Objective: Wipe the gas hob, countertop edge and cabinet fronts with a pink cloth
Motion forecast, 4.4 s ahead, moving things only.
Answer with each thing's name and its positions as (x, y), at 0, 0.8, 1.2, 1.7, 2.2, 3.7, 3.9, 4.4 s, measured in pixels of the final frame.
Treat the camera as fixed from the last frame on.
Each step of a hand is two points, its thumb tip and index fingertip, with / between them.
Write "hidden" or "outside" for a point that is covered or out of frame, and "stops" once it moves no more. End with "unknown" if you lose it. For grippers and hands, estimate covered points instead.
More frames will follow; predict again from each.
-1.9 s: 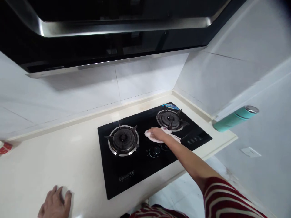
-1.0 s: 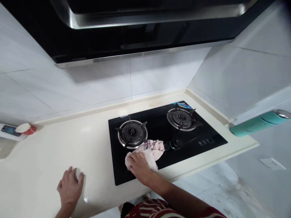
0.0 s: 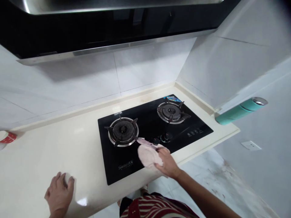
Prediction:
pink cloth with purple band: (151, 154) (186, 141) (129, 170) outside (133, 165) (107, 176) (103, 162) (95, 180)
left hand: (70, 178)/(66, 175) (71, 178)/(66, 173) (72, 179)/(67, 175) (70, 181)/(69, 177) (70, 183)/(68, 178) stops
right hand: (154, 164)/(154, 158) (182, 149)/(185, 145) (122, 185)/(127, 176) outside/(87, 209) (131, 163)/(132, 152) (102, 171)/(104, 162) (100, 157)/(101, 150) (91, 177)/(91, 169)

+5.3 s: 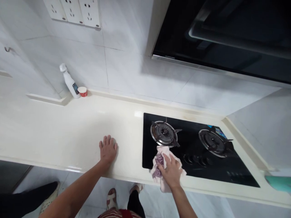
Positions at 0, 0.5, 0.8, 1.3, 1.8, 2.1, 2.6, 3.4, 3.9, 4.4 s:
pink cloth with purple band: (166, 167) (137, 123) (144, 117) (139, 133) (165, 175) outside (189, 175) (149, 161) (168, 186) (179, 177)
right hand: (159, 163)/(163, 155) (138, 122)/(138, 117) (140, 115)/(144, 112) (135, 136)/(137, 130) (169, 183)/(171, 177) outside (191, 171)/(199, 169) (137, 166)/(137, 156) (173, 181)/(168, 171) (167, 174)/(170, 172)

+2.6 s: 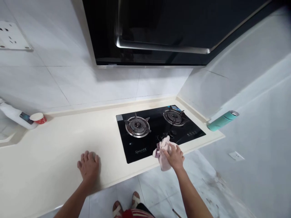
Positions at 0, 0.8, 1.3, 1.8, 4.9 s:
pink cloth with purple band: (165, 152) (132, 157) (149, 169) (159, 158) (110, 136)
left hand: (95, 156)/(92, 154) (96, 156)/(92, 154) (97, 157)/(93, 154) (97, 157)/(94, 155) (119, 137)/(116, 131)
right hand: (164, 148)/(170, 144) (123, 168)/(120, 159) (151, 163)/(147, 157) (149, 161)/(152, 158) unknown

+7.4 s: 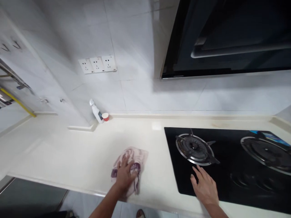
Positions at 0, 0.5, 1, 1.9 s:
pink cloth with purple band: (130, 170) (110, 183) (182, 205) (138, 178)
left hand: (135, 173)/(134, 163) (118, 189)/(116, 178) outside (126, 174)/(127, 168)

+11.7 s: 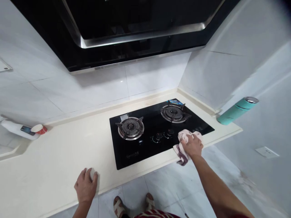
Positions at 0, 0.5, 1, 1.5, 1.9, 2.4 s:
pink cloth with purple band: (187, 144) (141, 163) (187, 146) (140, 168) (117, 179) (111, 172)
right hand: (183, 139)/(187, 136) (133, 171)/(134, 160) (183, 144)/(186, 139) (134, 179)/(133, 168) (115, 184)/(111, 174) (123, 159)/(122, 157)

